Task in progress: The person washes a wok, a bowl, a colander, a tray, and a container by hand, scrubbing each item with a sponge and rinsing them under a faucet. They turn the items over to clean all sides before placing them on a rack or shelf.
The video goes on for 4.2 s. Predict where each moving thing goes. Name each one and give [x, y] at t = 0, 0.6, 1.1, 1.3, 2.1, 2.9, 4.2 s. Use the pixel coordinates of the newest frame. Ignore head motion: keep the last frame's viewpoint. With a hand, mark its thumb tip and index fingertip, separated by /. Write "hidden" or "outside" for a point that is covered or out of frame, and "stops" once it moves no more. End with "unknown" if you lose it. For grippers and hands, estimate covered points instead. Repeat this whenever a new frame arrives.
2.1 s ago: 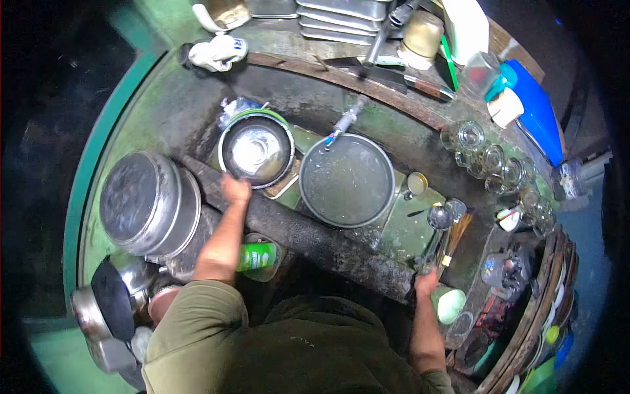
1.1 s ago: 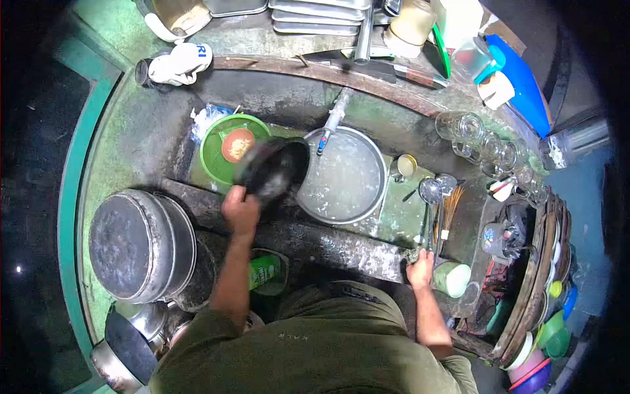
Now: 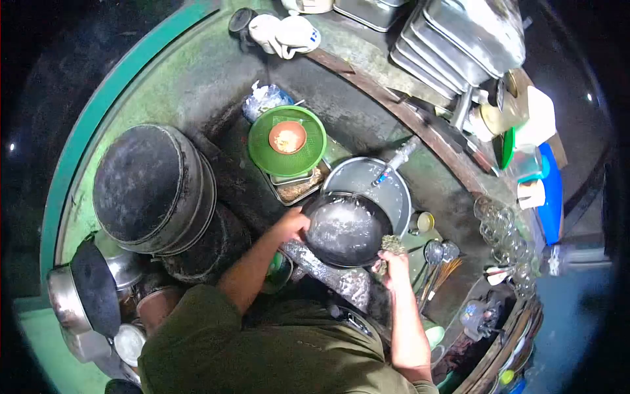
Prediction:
black metal wok: [345, 230] [307, 190] [345, 238] [374, 258] [381, 301] [380, 298] [394, 299]
gray-green scrubbing sponge: [390, 248] [275, 199] [442, 312] [430, 330] [354, 305] [358, 311] [360, 315]
left hand: [305, 226]/[307, 217] [292, 221]/[298, 213] [327, 257]/[328, 244] [349, 277]/[347, 263] [350, 317]/[351, 302] [353, 315]/[350, 295] [375, 304]/[364, 276]
right hand: [381, 254]/[384, 245] [279, 226]/[282, 207] [444, 313]/[438, 306] [427, 330]/[431, 330] [357, 315]/[357, 306] [367, 318]/[368, 310] [362, 322]/[362, 315]

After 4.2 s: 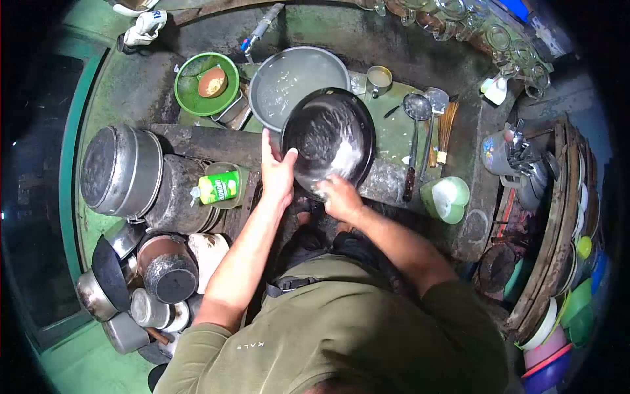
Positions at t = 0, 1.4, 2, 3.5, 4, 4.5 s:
black metal wok: [328, 141] [333, 145] [337, 140] [333, 135] [342, 145] [341, 142]
gray-green scrubbing sponge: [320, 188] hidden [346, 181] [326, 182] hidden hidden
left hand: [296, 152]/[271, 130] [307, 175]/[305, 139] [306, 160]/[311, 125] [294, 143]/[302, 109] [312, 169]/[323, 136] [300, 160]/[303, 124]
right hand: [328, 196]/[321, 187] [311, 203]/[310, 183] [347, 194]/[341, 179] [326, 197]/[321, 181] [317, 207]/[314, 189] [308, 171]/[296, 158]

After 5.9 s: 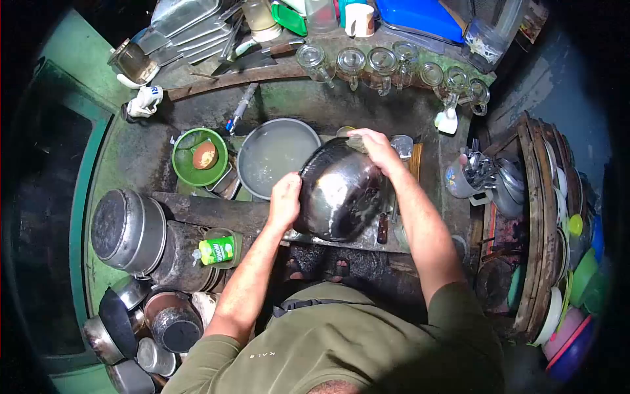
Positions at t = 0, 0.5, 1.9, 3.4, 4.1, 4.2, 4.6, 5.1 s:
black metal wok: [339, 189] [294, 173] [394, 158] stops
gray-green scrubbing sponge: [356, 144] hidden hidden [364, 177] [333, 157] [334, 158] [346, 169] [359, 175]
small terracotta-colored bowl: [205, 155] [205, 155] [205, 155] [283, 169] [190, 160] [168, 154] [156, 139] [270, 166]
left hand: [296, 176]/[302, 182] [271, 184]/[281, 174] [217, 182]/[216, 178] [266, 173]/[263, 163] [175, 163]/[176, 160] [153, 150]/[147, 155] [157, 140]/[141, 127] [265, 166]/[252, 154]
right hand: [362, 136]/[350, 132] [322, 187]/[322, 178] [411, 166]/[410, 173] [363, 171]/[369, 176] [328, 156]/[332, 158] [328, 157]/[333, 159] [340, 163]/[346, 165] [355, 171]/[360, 174]

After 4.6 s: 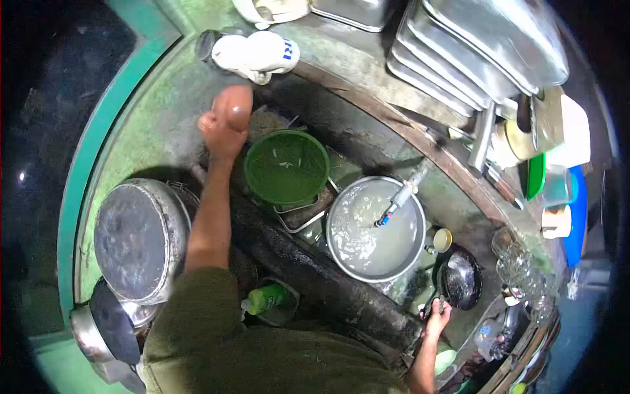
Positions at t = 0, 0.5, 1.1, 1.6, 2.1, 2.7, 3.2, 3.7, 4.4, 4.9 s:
gray-green scrubbing sponge: [438, 306] [446, 327] [447, 366] [432, 347] [442, 362] [446, 371] [441, 361] [434, 346] [428, 347] [446, 349]
small terracotta-colored bowl: [234, 107] [357, 220] [290, 185] [287, 164] [287, 164] [285, 155] [357, 260] [436, 328] [439, 335] [438, 326]
left hand: [244, 127]/[228, 96] [365, 238]/[357, 213] [312, 222]/[335, 210] [313, 273]/[315, 277] [288, 223]/[288, 227] [284, 166]/[287, 165] [338, 264]/[354, 248] [438, 335]/[439, 322] [448, 350]/[452, 336] [442, 350]/[447, 334]
right hand: [438, 299]/[439, 301] [446, 323]/[446, 324] [454, 364]/[453, 361] [429, 345]/[437, 340] [452, 357]/[451, 351] [454, 370]/[453, 367] [434, 349]/[437, 347] [429, 355]/[439, 342] [426, 353]/[432, 340] [442, 352]/[453, 347]

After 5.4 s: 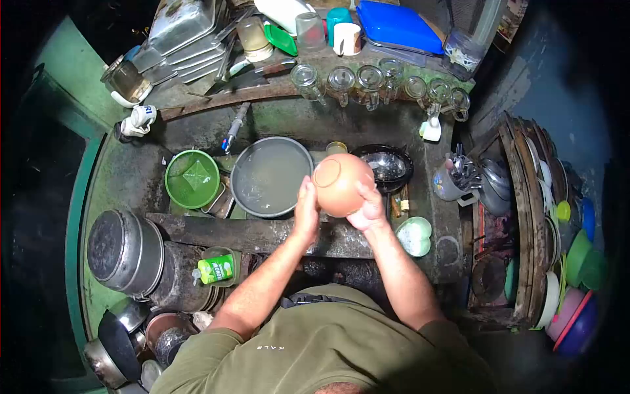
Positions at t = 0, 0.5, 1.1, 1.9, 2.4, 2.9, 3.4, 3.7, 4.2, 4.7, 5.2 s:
gray-green scrubbing sponge: [329, 184] [328, 183] [350, 165] [370, 188] [394, 180] [296, 184] [290, 178] [304, 184] [315, 196] [328, 210] [409, 228]
small terracotta-colored bowl: [343, 184] [331, 206] [325, 182] [354, 195] [375, 159] stops
green plastic colander: [192, 179] [192, 179] [192, 179] [192, 179] [192, 179] [189, 170] [263, 178] [273, 177] [294, 174] [308, 161] [302, 209]
left hand: [308, 183]/[314, 173] [327, 196]/[330, 187] [300, 177]/[312, 163] [326, 211]/[328, 203] [187, 203]/[174, 204] [164, 179]/[162, 173] [228, 169]/[225, 151] [236, 171]/[233, 155] [304, 184]/[305, 149] [317, 175]/[319, 148] [266, 223]/[261, 206]
right hand: [358, 184]/[346, 167] [330, 177]/[327, 177] [351, 160]/[341, 158] [358, 193]/[362, 185] [394, 166]/[392, 170] [291, 173]/[295, 181] [287, 182]/[293, 173] [298, 192]/[309, 173] [306, 199]/[310, 200] [322, 211]/[328, 208] [409, 230]/[415, 221]

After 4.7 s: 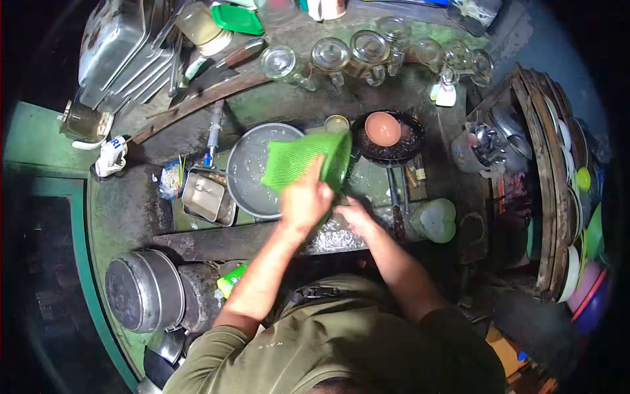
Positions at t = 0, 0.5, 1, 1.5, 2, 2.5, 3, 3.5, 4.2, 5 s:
gray-green scrubbing sponge: [340, 204] [431, 211] [425, 214] [408, 232] [312, 250] hidden hidden hidden hidden hidden
green plastic colander: [307, 164] [311, 215] [329, 228] [331, 227] [329, 224] [337, 229] [338, 231] [346, 235] [340, 233] [335, 230]
left hand: [322, 183]/[319, 152] [276, 243]/[266, 224] [290, 256]/[280, 237] [285, 248]/[282, 221] [285, 240]/[289, 231] [291, 251]/[306, 242] [280, 232]/[298, 227] [288, 236]/[292, 228] [300, 261]/[298, 252] [288, 257]/[290, 250]
right hand: [334, 209]/[339, 201] [432, 215]/[436, 202] [426, 220]/[429, 211] [398, 234]/[402, 212] [309, 241]/[312, 239] [305, 227]/[308, 229] [299, 227]/[300, 229] [325, 224]/[331, 221] [322, 225]/[332, 221] [319, 227]/[326, 220]

